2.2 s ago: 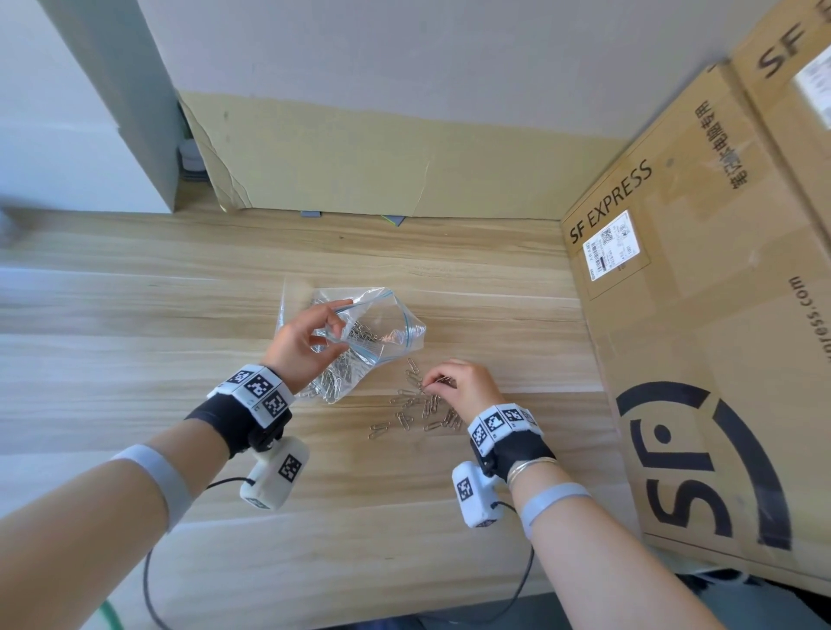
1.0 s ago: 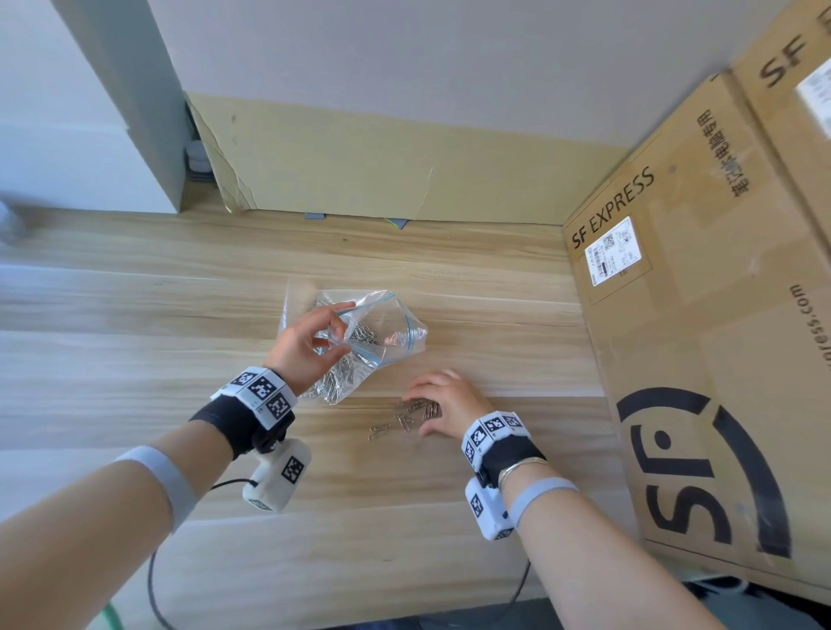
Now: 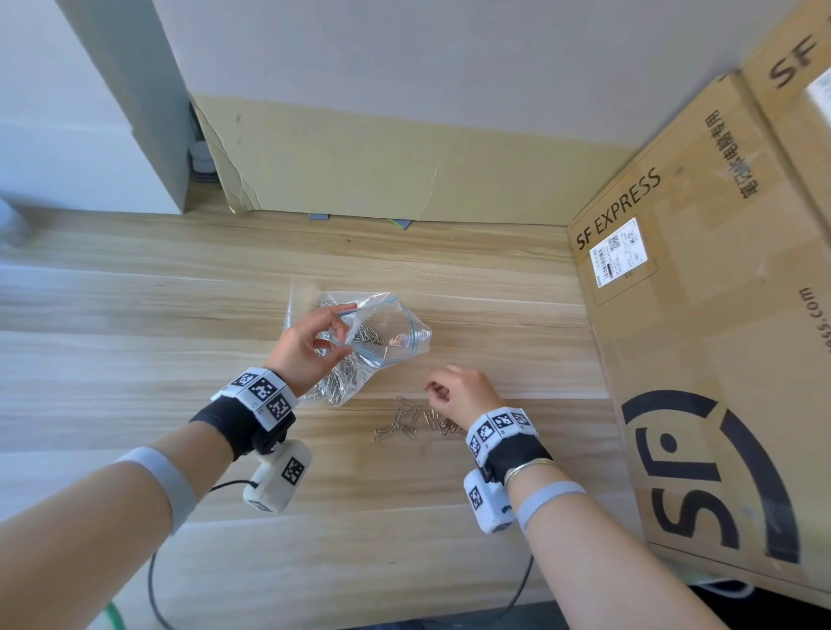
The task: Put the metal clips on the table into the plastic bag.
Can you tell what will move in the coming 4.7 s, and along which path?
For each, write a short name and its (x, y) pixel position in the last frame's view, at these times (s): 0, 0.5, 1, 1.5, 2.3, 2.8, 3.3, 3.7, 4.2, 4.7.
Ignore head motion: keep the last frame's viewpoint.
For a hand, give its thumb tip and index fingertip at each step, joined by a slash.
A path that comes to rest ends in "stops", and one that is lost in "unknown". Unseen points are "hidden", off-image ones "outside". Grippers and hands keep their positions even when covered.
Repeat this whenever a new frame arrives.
right hand: (434, 392)/(427, 391) (405, 329)/(403, 326) (448, 397)/(447, 389) (434, 452)/(426, 393) (433, 417)/(421, 416) (441, 405)/(429, 405) (391, 339)/(383, 336) (435, 360)/(420, 348) (413, 446)/(394, 405) (418, 415)/(413, 414)

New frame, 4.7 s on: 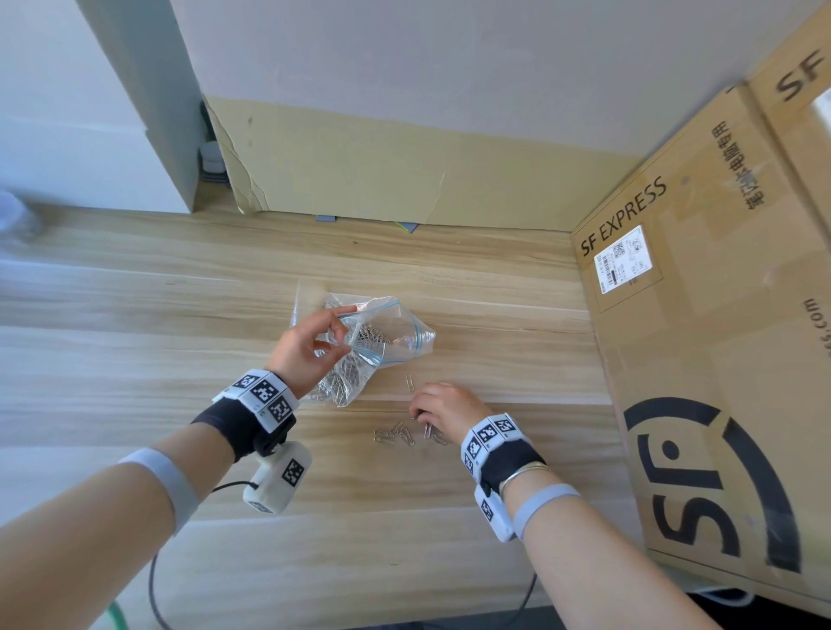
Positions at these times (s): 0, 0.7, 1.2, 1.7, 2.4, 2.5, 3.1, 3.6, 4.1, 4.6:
right hand: (421, 417)/(417, 416) (396, 333)/(397, 321) (429, 435)/(436, 395) (427, 417)/(421, 406) (437, 415)/(429, 408) (443, 439)/(434, 424) (441, 356)/(432, 350) (440, 326)/(434, 325) (426, 419)/(410, 395) (438, 433)/(435, 423)

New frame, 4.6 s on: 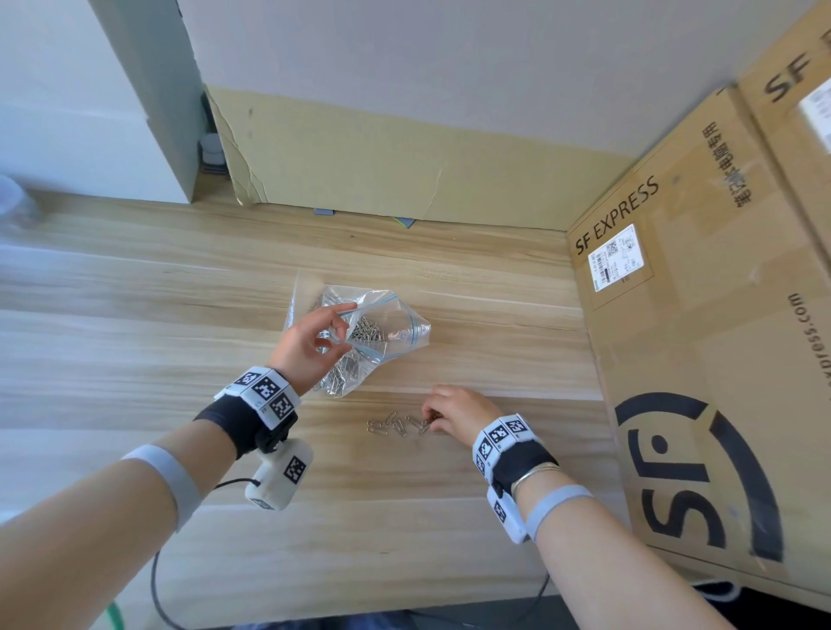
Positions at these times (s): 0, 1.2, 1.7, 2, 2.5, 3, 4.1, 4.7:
bunch of metal paper clips: (400, 423) (392, 423) (392, 423) (392, 422) (384, 422) (379, 419) (379, 424) (377, 427)
right hand: (431, 425)/(428, 415) (392, 328)/(391, 321) (422, 416)/(428, 403) (401, 429)/(401, 413) (408, 417)/(402, 417) (416, 348)/(411, 347) (385, 433)/(377, 418) (396, 419)/(395, 416)

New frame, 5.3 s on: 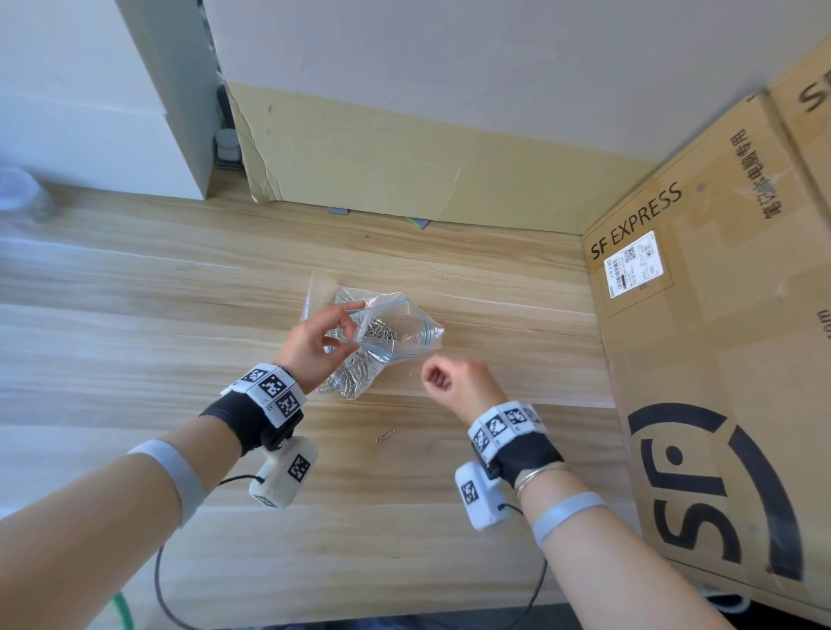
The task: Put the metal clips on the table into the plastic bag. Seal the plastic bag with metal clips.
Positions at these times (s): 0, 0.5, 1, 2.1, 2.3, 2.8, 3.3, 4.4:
clear zip plastic bag: (377, 339) (369, 340) (374, 338) (371, 340) (365, 336) (370, 332) (368, 316) (359, 319)
left hand: (354, 343)/(347, 342) (354, 341)/(347, 343) (351, 341)/(344, 340) (350, 347)/(342, 344) (361, 350)/(356, 321) (351, 293)/(338, 222) (328, 264)/(324, 236) (332, 290)/(334, 282)
right hand: (428, 383)/(423, 383) (408, 332)/(411, 332) (386, 440)/(379, 430) (421, 339)/(428, 344) (394, 319)/(387, 321) (424, 313)/(391, 286) (413, 315)/(396, 290) (428, 330)/(426, 330)

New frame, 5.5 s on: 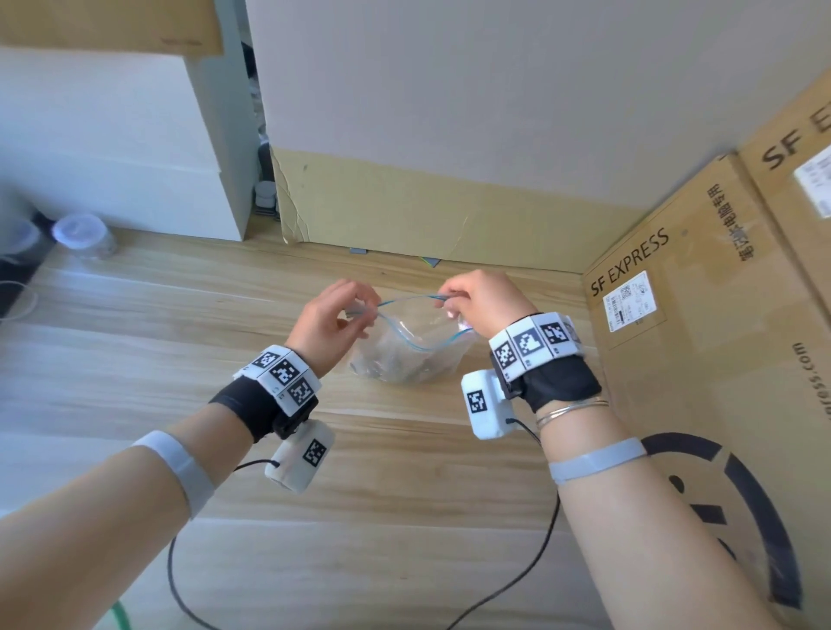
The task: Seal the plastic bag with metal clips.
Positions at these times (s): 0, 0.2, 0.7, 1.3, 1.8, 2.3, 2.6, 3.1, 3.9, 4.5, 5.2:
clear zip plastic bag: (408, 342) (422, 347) (413, 351) (408, 347) (404, 346) (404, 346) (400, 339) (404, 336) (403, 328) (395, 332) (392, 359)
left hand: (370, 312)/(376, 314) (379, 325)/(388, 301) (379, 332)/(367, 307) (384, 318)/(381, 308) (381, 310)/(378, 307) (396, 306)/(382, 319) (383, 297)/(369, 312) (365, 292)/(355, 304) (363, 282)/(347, 286) (347, 321)/(340, 279) (368, 363)/(355, 331)
right hand: (453, 307)/(437, 309) (441, 296)/(439, 300) (387, 318)/(387, 306) (387, 313)/(386, 312) (385, 311)/(389, 314) (401, 312)/(405, 323) (412, 311)/(416, 313) (470, 317)/(467, 319) (463, 307)/(489, 322) (443, 333)/(464, 296) (421, 357)/(424, 352)

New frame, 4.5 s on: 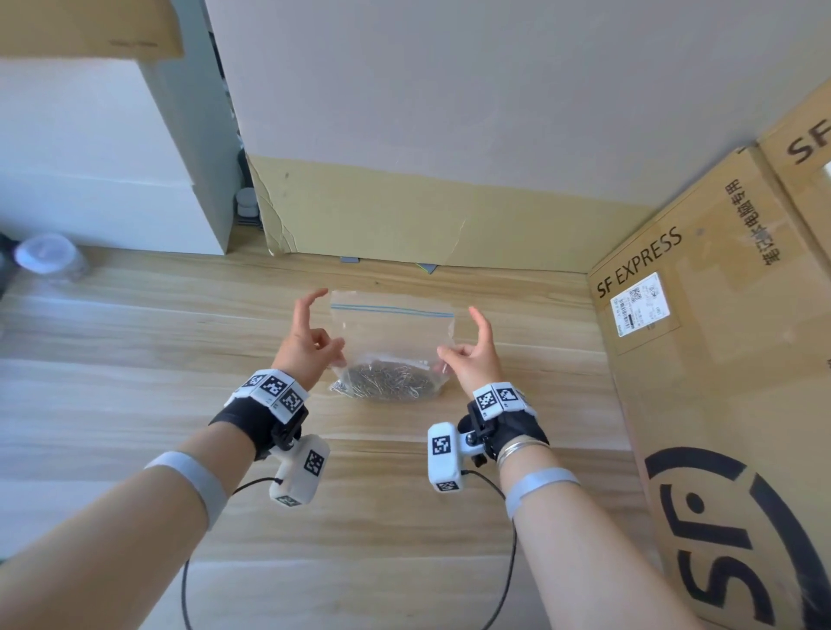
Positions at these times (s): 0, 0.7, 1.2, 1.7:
clear zip plastic bag: (391, 351) (390, 377) (421, 301) (427, 295)
left hand: (339, 341)/(329, 297) (363, 384)/(349, 347) (391, 289)/(383, 284) (398, 289)/(382, 275)
right hand: (442, 350)/(464, 309) (420, 375)/(424, 368) (447, 295)/(452, 292) (458, 293)/(463, 292)

